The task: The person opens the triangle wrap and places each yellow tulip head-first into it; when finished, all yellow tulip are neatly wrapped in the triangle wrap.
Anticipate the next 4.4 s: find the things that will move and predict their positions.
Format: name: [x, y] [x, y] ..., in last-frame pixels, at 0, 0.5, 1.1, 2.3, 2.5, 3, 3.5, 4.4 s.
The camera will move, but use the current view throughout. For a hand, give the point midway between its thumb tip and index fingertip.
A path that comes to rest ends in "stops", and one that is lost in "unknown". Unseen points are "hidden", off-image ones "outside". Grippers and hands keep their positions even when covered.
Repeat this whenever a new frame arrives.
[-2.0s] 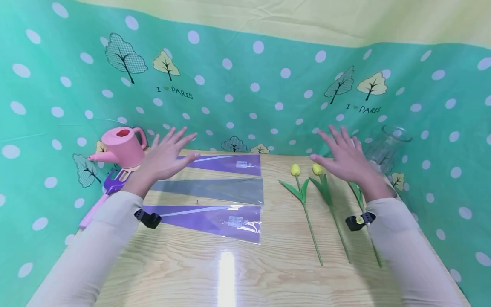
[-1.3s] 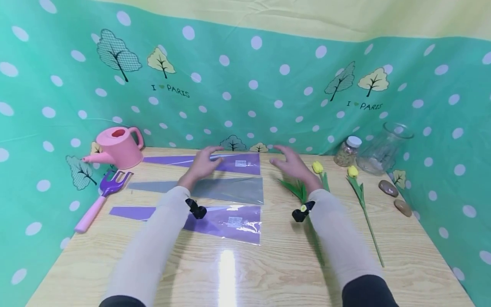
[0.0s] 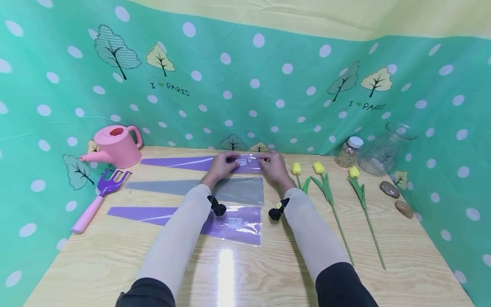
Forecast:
yellow tulip: [305, 189] [305, 189] [305, 189] [306, 202] [311, 194] [320, 164] [321, 149] [295, 154]
right hand: [255, 159] [252, 154] [294, 172] [310, 211] [308, 201] [306, 169] [307, 153] [281, 157]

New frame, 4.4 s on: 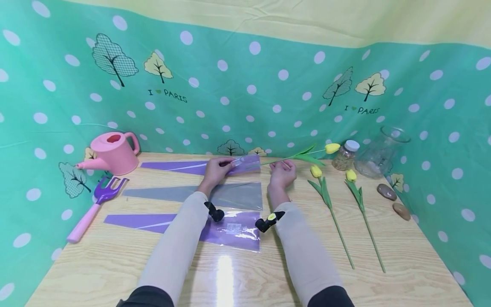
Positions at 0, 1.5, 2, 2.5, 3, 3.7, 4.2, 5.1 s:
yellow tulip: [292, 157] [275, 171] [274, 173] [274, 173] [274, 171] [274, 168] [271, 163] [260, 164]
right hand: [278, 161] [261, 167] [285, 164] [296, 174] [295, 170] [296, 166] [292, 161] [278, 161]

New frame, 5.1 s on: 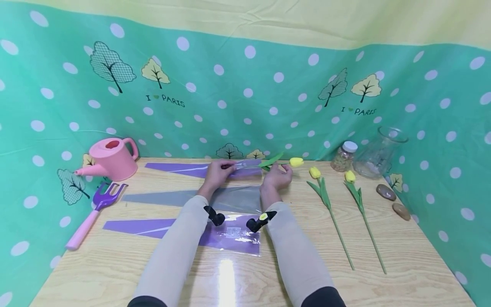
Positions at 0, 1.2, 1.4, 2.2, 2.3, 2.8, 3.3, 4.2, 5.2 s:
yellow tulip: [259, 166] [249, 168] [248, 171] [248, 172] [248, 172] [248, 172] [242, 170] [231, 169] [225, 167]
right hand: [277, 163] [266, 169] [267, 169] [290, 165] [290, 167] [287, 173] [279, 168] [265, 167] [253, 168]

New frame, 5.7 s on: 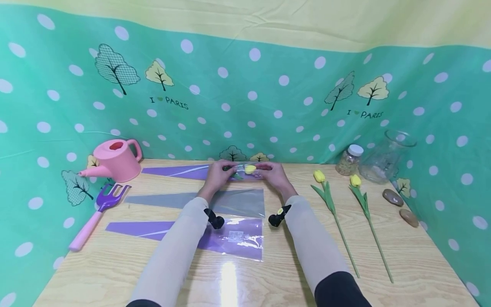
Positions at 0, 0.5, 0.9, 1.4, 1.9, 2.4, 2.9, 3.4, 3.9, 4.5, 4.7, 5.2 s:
yellow tulip: [335, 215] [335, 215] [335, 215] [335, 215] [335, 215] [335, 215] [335, 215] [335, 215] [335, 215] [339, 228] [336, 228] [324, 214]
left hand: [233, 167] [234, 166] [234, 180] [231, 200] [231, 200] [231, 198] [228, 194] stops
right hand: [253, 169] [272, 172] [266, 191] [256, 204] [257, 203] [256, 193] [258, 188] [302, 194] [344, 217] [340, 224] [341, 224] [324, 209]

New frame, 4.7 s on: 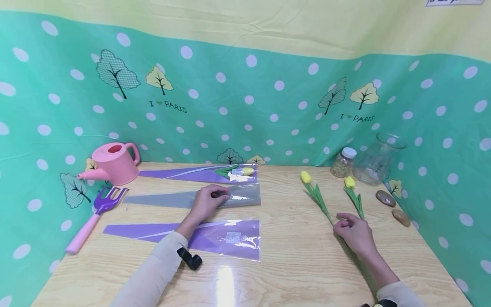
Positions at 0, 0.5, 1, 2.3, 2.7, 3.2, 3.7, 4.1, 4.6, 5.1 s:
yellow tulip: [328, 217] [317, 200] [325, 180] [295, 182] [286, 187] [277, 191] [273, 193] stops
right hand: [336, 223] [320, 209] [317, 192] [286, 187] [274, 190] [266, 192] [263, 192] [278, 187] [300, 191] [295, 187]

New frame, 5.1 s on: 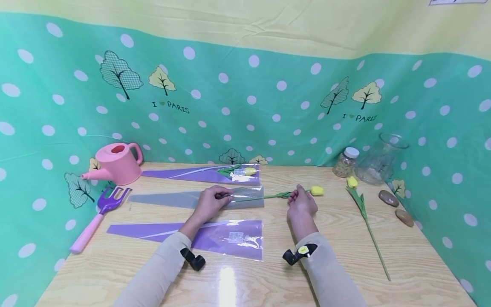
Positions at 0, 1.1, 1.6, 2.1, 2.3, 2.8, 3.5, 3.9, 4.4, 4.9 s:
yellow tulip: [274, 196] [267, 192] [252, 194] [243, 194] [243, 195] [243, 198] [243, 199] [242, 198] [240, 198] [231, 199]
right hand: [297, 187] [293, 186] [275, 189] [266, 189] [267, 190] [270, 188] [294, 179] [285, 192] [283, 193] [271, 194]

